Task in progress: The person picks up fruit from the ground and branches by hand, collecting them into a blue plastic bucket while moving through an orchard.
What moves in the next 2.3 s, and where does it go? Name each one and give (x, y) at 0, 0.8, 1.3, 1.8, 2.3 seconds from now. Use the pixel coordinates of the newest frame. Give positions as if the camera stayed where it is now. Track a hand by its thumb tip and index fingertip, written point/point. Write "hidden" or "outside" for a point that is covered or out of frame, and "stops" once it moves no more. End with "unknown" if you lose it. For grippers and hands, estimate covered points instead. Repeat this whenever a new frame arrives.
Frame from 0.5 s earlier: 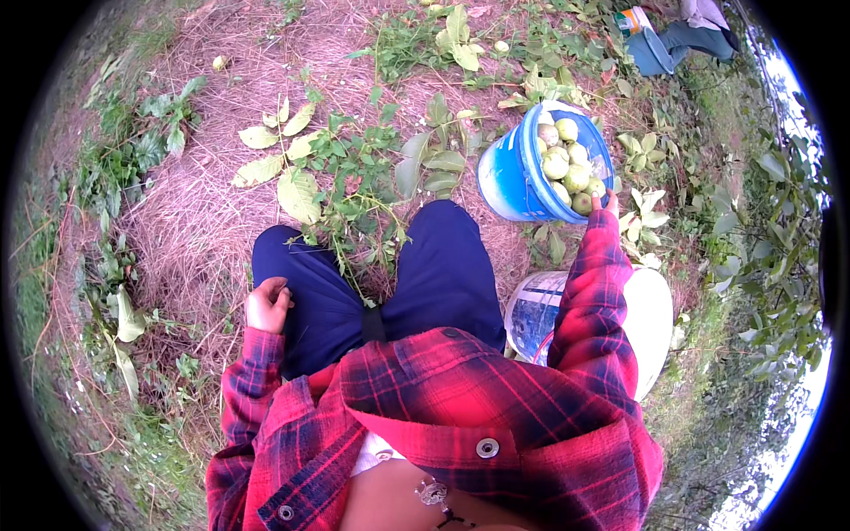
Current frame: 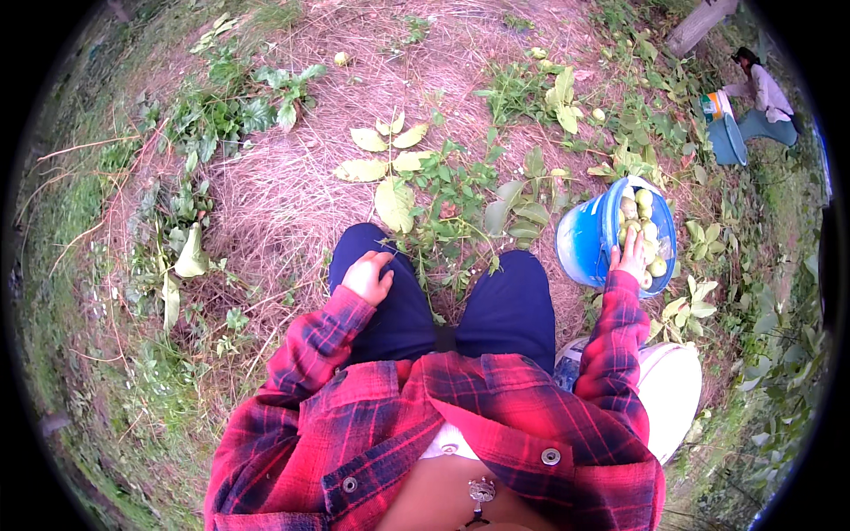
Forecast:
blue plastic bucket of green fruit: (618, 238) (618, 238) (615, 245) (624, 231) (628, 220)
left hand: (390, 273)/(391, 258) (388, 290)/(390, 284) (364, 242)/(366, 234) (371, 62)/(370, 56) (353, 82)/(354, 83)
right hand: (617, 248)/(633, 228) (617, 229)/(635, 209) (622, 195)/(627, 182) (616, 194)/(612, 180) (625, 193)/(617, 181)

